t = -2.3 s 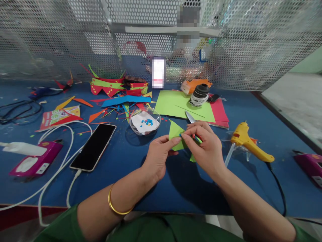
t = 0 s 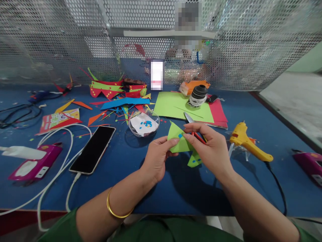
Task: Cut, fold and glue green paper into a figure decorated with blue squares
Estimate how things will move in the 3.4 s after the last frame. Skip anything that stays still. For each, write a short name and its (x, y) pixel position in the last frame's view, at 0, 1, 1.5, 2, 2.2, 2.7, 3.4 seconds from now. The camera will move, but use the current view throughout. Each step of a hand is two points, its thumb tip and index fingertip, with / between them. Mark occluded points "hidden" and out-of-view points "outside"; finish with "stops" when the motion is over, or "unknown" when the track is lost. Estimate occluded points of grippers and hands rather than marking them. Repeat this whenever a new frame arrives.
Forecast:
right hand: (186, 134)/(185, 127) (182, 136)/(184, 132) (187, 135)/(185, 133) (184, 135)/(185, 135) (185, 135)/(185, 135) (185, 135)/(183, 135) (185, 135)/(187, 130)

